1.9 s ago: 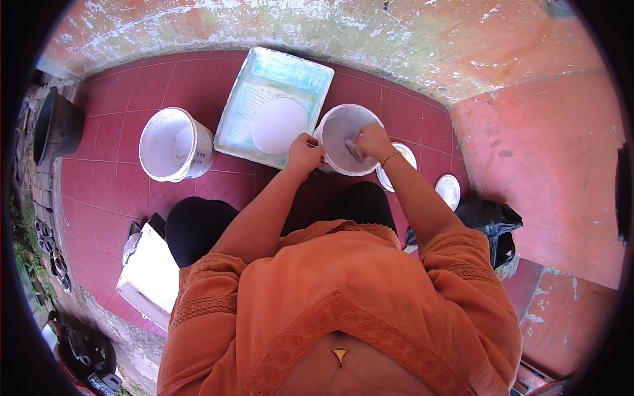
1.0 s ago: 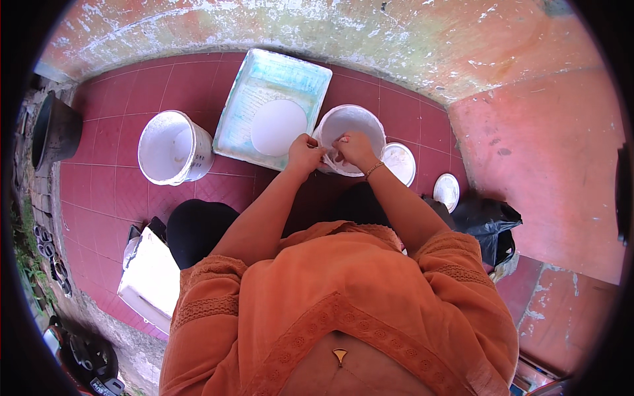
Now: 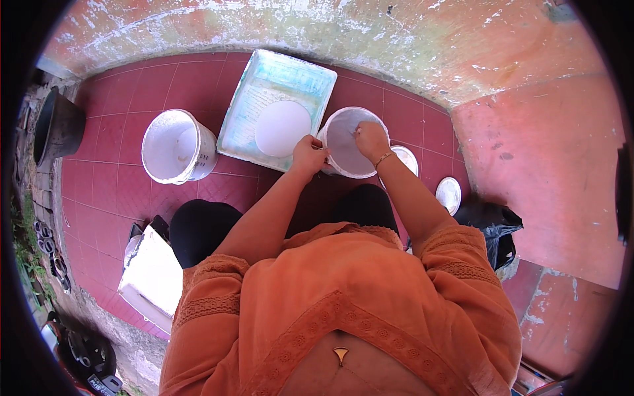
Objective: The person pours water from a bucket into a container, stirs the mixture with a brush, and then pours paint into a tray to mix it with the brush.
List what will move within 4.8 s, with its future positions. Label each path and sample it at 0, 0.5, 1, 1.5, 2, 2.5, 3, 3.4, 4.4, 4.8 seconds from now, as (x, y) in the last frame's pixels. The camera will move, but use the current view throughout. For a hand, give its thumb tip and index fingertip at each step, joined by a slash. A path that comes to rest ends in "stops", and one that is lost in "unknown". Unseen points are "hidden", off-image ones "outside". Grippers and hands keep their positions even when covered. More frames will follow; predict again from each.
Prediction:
paint-stained flat brush: (355, 134) (343, 128) (344, 146) (348, 156) (356, 145) (349, 128) (341, 136) (351, 152) (353, 128) (344, 142)
right hand: (355, 131)/(359, 133) (345, 132)/(348, 131) (340, 144)/(341, 145) (345, 150)/(349, 150) (355, 137)/(359, 138) (350, 129)/(353, 130) (339, 136)/(340, 139) (350, 147)/(354, 149) (355, 131)/(357, 131) (337, 141)/(338, 144)

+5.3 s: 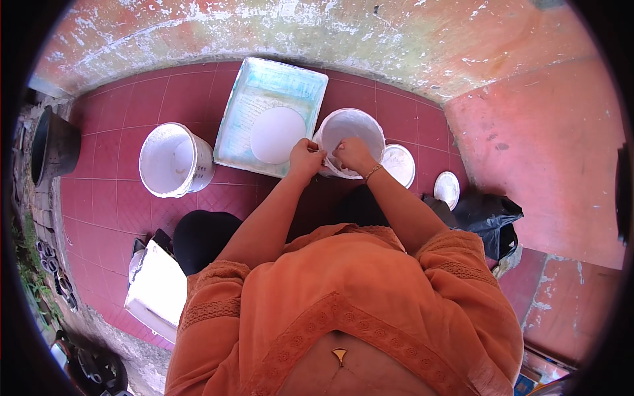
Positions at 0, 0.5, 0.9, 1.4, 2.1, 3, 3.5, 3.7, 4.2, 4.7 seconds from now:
paint-stained flat brush: (339, 158) (350, 148) (346, 144) (389, 133) (373, 145) (282, 116) (289, 115) (277, 124) (290, 115) (307, 83)
left hand: (326, 152)/(318, 149) (326, 153)/(318, 150) (326, 152)/(318, 149) (326, 151)/(319, 149) (324, 149)/(319, 148) (237, 156)/(250, 160) (232, 162)/(251, 167) (231, 161)/(253, 167) (234, 159)/(254, 167) (237, 155)/(253, 166)
right hand: (337, 150)/(340, 152) (349, 145)/(352, 145) (363, 134)/(361, 137) (425, 131)/(417, 129) (392, 144)/(390, 145) (285, 122)/(288, 117) (291, 114)/(294, 113) (283, 127)/(285, 124) (294, 109)/(297, 109) (347, 61)/(339, 71)

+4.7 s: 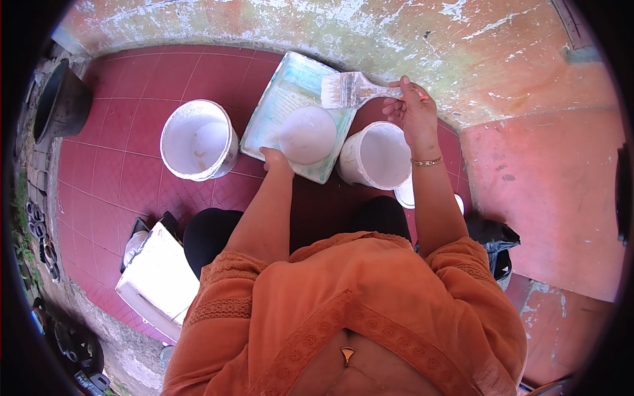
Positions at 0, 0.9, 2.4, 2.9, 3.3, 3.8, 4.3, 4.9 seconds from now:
paint-stained flat brush: (364, 91) (325, 122) (332, 118) (331, 121) (330, 122) (342, 115) (362, 98) (421, 125)
white paint bucket with blue label: (199, 141) (199, 141) (199, 141) (198, 140) (198, 73) (266, 4) (349, 13) (342, 49)
left hand: (263, 148)/(276, 161) (268, 146)/(278, 155) (162, 143)/(161, 155) (182, 164)/(186, 160) (166, 129)/(157, 100) (211, 87)/(192, 58) (294, 72)/(289, 33) (303, 95)/(279, 45)
right hand: (407, 80)/(394, 86) (332, 119)/(333, 118) (347, 110)/(344, 111) (353, 112)/(349, 114) (345, 114)/(343, 115) (367, 105)/(361, 109) (402, 98)/(392, 102) (464, 138)/(449, 134)

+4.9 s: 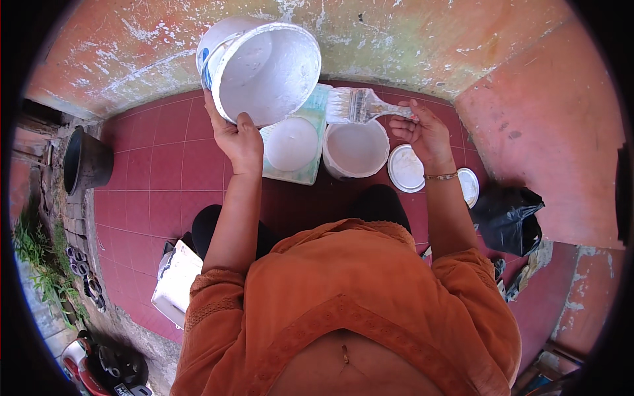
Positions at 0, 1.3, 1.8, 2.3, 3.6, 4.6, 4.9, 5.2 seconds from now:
paint-stained flat brush: (369, 106) (329, 88) hidden hidden (295, 124) (296, 124) (303, 128) (297, 134)
white paint bucket with blue label: (260, 71) (258, 51) (258, 57) (264, 66) (186, 124) (182, 189) (173, 192) (173, 192)
left hand: (242, 118)/(212, 89) (237, 117)/(225, 83) (233, 114)/(221, 87) (239, 115)/(228, 94) (187, 148)/(187, 146) (167, 209)/(167, 218) (84, 218)/(111, 213) unknown
right hand: (417, 103)/(402, 105) (314, 88)/(313, 85) (321, 94)/(320, 80) (313, 98)/(317, 84) (308, 107)/(310, 115) (311, 113)/(310, 117) (309, 125)/(309, 125) (305, 130)/(304, 130)

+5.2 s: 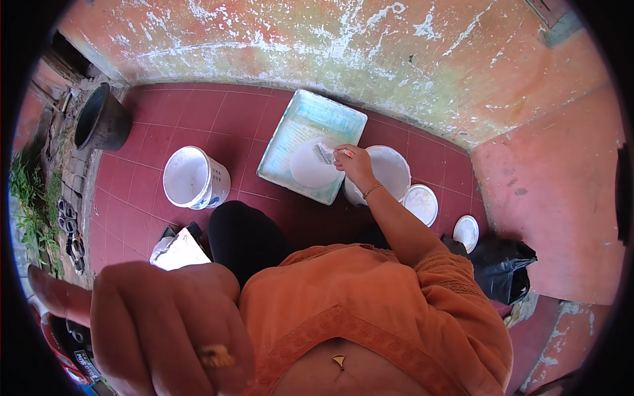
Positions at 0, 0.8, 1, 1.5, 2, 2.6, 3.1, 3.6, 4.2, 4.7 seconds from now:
paint-stained flat brush: (328, 153) (337, 155) (328, 159) (327, 160) (321, 157) (329, 157) (317, 174) (300, 163) stops
white paint bucket with blue label: (378, 176) (378, 176) (378, 176) (378, 176) (378, 176) (378, 176) (378, 176) (382, 175) (374, 165) (366, 163)
left hand: (54, 328)/(157, 390) (206, 126)/(255, 172) (219, 147)/(247, 159) (215, 137)/(243, 148) (234, 136)/(254, 150) (290, 151)/(285, 163) (315, 171)/(320, 176) (302, 161)/(307, 166) (304, 163)/(307, 166) (301, 167)/(304, 168)
right hand: (337, 152)/(335, 152) (360, 157)/(352, 152) (350, 159)/(343, 156) (340, 165)/(336, 161) (330, 174)/(336, 171) (341, 168)/(343, 169) (392, 162)/(405, 157) (401, 192)/(401, 192) (402, 154)/(402, 154) (390, 143)/(389, 133)

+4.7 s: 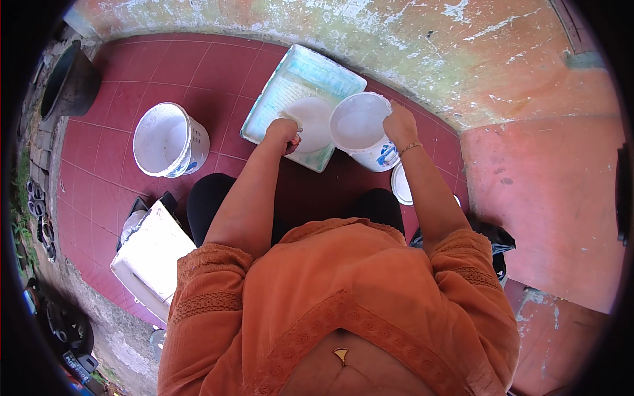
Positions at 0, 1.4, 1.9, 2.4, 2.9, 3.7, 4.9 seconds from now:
right hand: (392, 113)/(391, 102) (379, 103)/(380, 104) (378, 100)/(377, 102) (379, 100)/(378, 101) (380, 102)/(379, 102) (383, 99)/(384, 100) (376, 90)/(376, 91)

